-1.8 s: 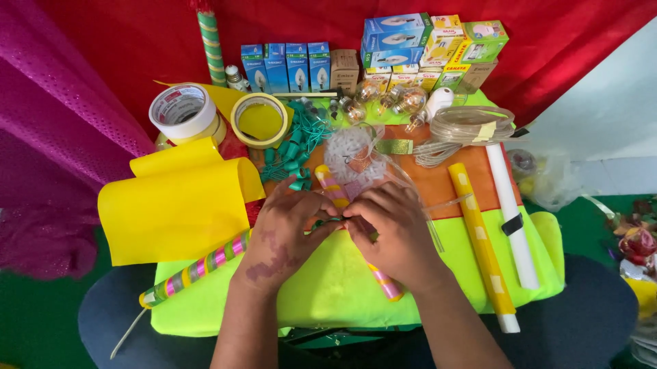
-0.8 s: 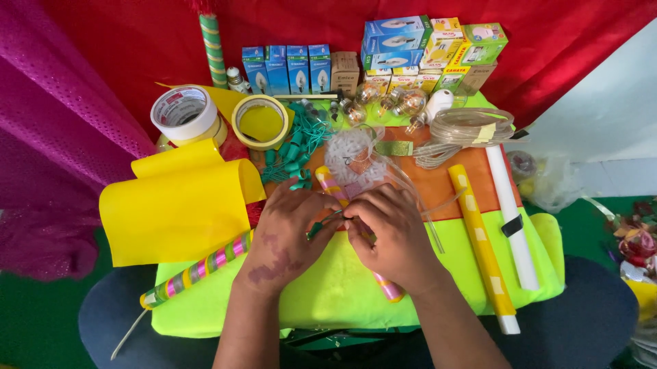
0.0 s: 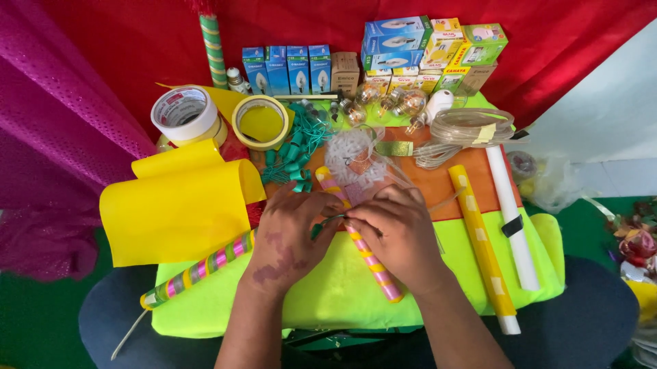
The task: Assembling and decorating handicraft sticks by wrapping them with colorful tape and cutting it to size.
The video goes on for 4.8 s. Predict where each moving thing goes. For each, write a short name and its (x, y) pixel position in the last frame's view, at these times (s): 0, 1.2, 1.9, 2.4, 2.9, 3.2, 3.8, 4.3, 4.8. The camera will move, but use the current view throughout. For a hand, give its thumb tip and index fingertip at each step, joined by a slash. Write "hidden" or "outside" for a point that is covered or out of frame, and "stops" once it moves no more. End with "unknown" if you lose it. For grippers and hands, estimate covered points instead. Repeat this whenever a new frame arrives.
green bulb socket with wires: (318, 228) (313, 224) (313, 223) (324, 210) (321, 211) (319, 212) (316, 214) (313, 217) (310, 219)
length of clear electrical cable: (422, 201) (412, 185) stops
left hand: (340, 221)/(341, 206) (335, 219)/(339, 201) (334, 218)/(338, 200) (336, 224)/(346, 212) (349, 227)/(346, 219) (351, 225)/(345, 220) (346, 222)/(347, 211) (340, 223)/(344, 217) (341, 223)/(347, 210)

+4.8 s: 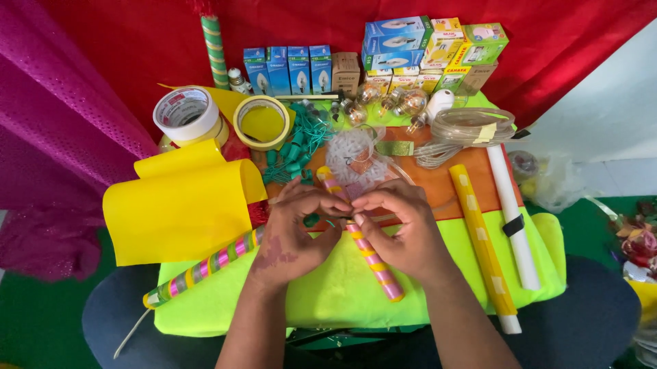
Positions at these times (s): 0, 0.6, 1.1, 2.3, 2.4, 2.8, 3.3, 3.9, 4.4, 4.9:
length of clear electrical cable: (414, 184) (411, 182) (411, 182) (398, 180) (391, 179) (363, 200) (331, 225) stops
small pointed yellow sheet scrap: (227, 100) (227, 100) (227, 100) (227, 100) (227, 100) (227, 100) (216, 97) (200, 75) (158, 81) (158, 81)
left hand: (341, 223)/(348, 211) (340, 225)/(347, 215) (334, 212)/(345, 208) (217, 210)/(264, 209) (211, 212)/(215, 171) (49, 242)/(65, 214) (31, 257)/(59, 241) (45, 249)/(72, 235) (54, 246)/(79, 231) (95, 224)/(120, 209)
right hand: (361, 219)/(356, 209) (354, 226)/(355, 211) (355, 222)/(355, 219) (381, 220)/(374, 226) (373, 217)/(370, 217) (289, 169)/(287, 152) (232, 115)/(219, 84) (239, 87)/(241, 85) (249, 141)/(260, 132) (202, 138)/(183, 130)

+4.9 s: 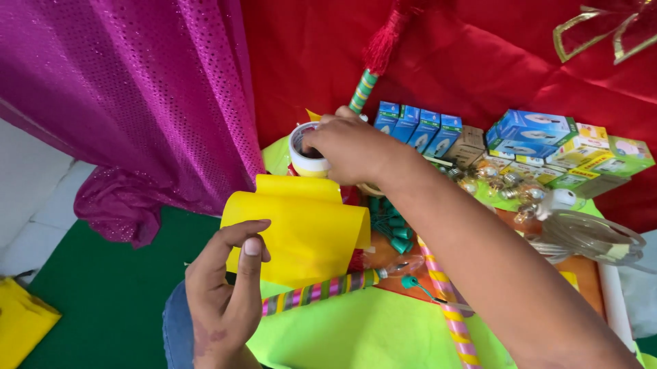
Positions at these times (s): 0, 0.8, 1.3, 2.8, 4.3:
black electrical tape roll: hidden hidden (316, 128) (474, 289) (464, 279)
left hand: (252, 240)/(267, 229) (255, 241)/(270, 231) (268, 243)/(283, 234) (466, 299)/(467, 266) (478, 310)/(465, 257)
right hand: (323, 171)/(309, 159) (318, 176)/(321, 168) (325, 139)/(318, 129) (482, 314)/(498, 298) (492, 305)/(495, 297)

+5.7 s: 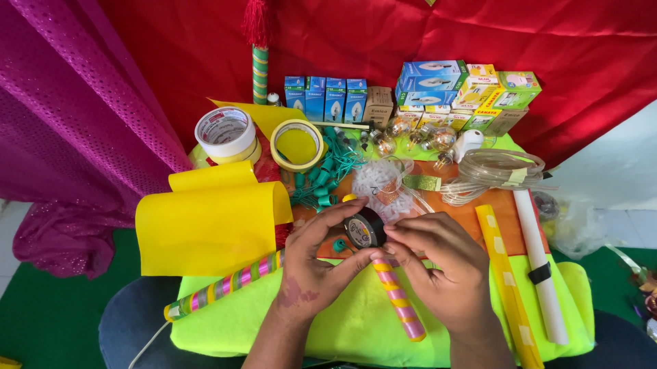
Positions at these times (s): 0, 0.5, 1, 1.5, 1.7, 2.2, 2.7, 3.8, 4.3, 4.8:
black electrical tape roll: (364, 229) (365, 231) (364, 231) (365, 235) (367, 235) (368, 242) (374, 248) (389, 232) (379, 237) (380, 237)
left hand: (380, 255)/(360, 208) (382, 259)/(365, 212) (381, 257)/(362, 212) (386, 260)/(363, 215) (385, 260)/(364, 214) (391, 259)/(365, 221) (395, 269)/(372, 223) (377, 251)/(376, 237) (374, 257)/(370, 244) (371, 260)/(371, 245)
right hand: (388, 242)/(389, 230) (389, 244)/(393, 247) (388, 242)/(390, 238) (396, 245)/(394, 242) (396, 246)/(396, 244) (402, 244)/(398, 243) (406, 263)/(408, 254) (385, 247)/(391, 248) (378, 252)/(385, 255) (379, 251)/(386, 257)

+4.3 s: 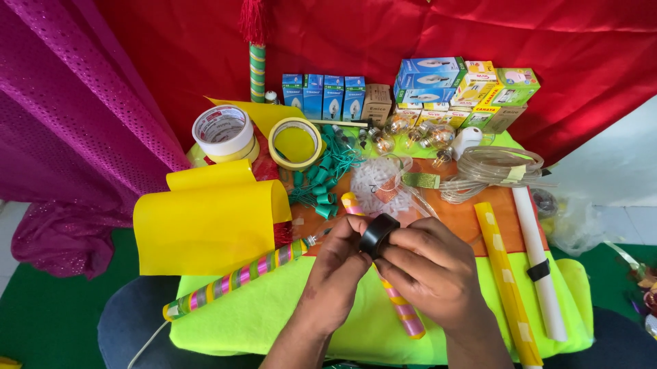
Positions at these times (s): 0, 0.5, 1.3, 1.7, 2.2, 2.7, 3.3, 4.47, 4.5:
black electrical tape roll: (378, 235) (378, 235) (376, 221) (375, 226) (377, 231) (375, 232) (374, 226) (383, 250) (384, 250)
left hand: (372, 255)/(368, 242) (370, 258)/(369, 243) (389, 245)/(376, 237) (392, 250)/(380, 239) (394, 252)/(376, 244) (397, 253)/(381, 239) (386, 246)/(377, 232) (398, 262)/(397, 230) (399, 264)/(398, 230)
right hand: (376, 250)/(384, 253) (378, 249)/(384, 255) (400, 235)/(400, 226) (406, 236)/(405, 235) (413, 241)/(414, 236) (407, 237)/(406, 237) (423, 234)/(420, 218) (407, 235)/(407, 234) (409, 235)/(410, 233)

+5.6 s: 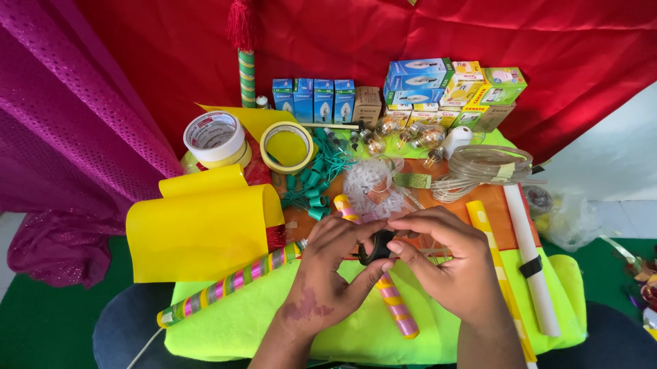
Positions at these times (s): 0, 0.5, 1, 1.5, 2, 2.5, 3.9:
black electrical tape roll: (377, 246) (376, 247) (369, 238) (381, 251) (357, 237) (349, 232) (331, 223)
length of clear electrical cable: (415, 201) (415, 201) (415, 201) (415, 201) (415, 201) (415, 201) (428, 223)
left hand: (395, 264)/(390, 227) (387, 258)/(386, 231) (380, 246)/(377, 221) (401, 274)/(388, 237) (367, 261)/(354, 219) (368, 253)/(361, 207) (337, 236)/(335, 206)
right hand: (391, 244)/(393, 225) (395, 238)/(396, 235) (393, 241)/(395, 243) (405, 232)/(410, 231) (376, 262)/(378, 256) (370, 249)/(371, 254) (360, 264)/(360, 260)

